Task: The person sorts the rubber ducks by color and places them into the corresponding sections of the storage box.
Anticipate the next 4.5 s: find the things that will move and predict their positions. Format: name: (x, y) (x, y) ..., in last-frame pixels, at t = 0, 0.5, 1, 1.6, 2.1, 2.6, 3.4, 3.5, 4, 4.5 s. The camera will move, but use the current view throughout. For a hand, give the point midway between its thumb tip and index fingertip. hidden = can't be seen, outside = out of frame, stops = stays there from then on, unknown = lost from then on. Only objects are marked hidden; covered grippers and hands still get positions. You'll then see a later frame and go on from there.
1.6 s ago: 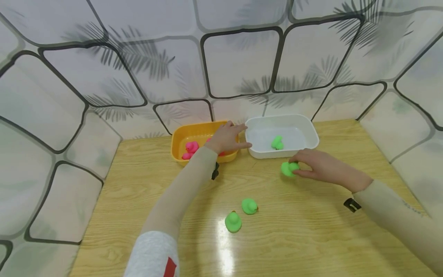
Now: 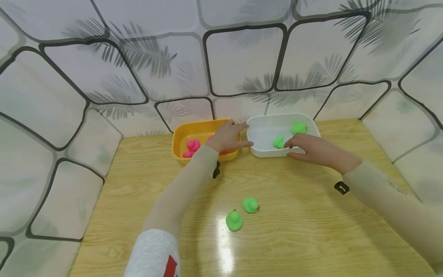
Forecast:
green rubber duck: (234, 220) (234, 220) (234, 220) (236, 222) (239, 212) (249, 198) (267, 159) (268, 155) (270, 133) (272, 130)
right hand: (287, 153) (261, 181) (235, 212) (234, 220) (238, 211) (250, 196) (269, 157) (270, 152) (271, 131) (273, 129)

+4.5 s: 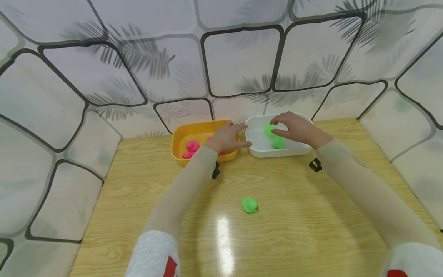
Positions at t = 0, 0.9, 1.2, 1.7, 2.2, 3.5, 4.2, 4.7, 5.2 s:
green rubber duck: (250, 205) (250, 205) (250, 205) (250, 205) (250, 205) (266, 181) (282, 142) (287, 130) (289, 127)
right hand: (272, 129) (271, 148) (269, 159) (260, 182) (252, 204) (269, 181) (285, 143) (289, 131) (290, 128)

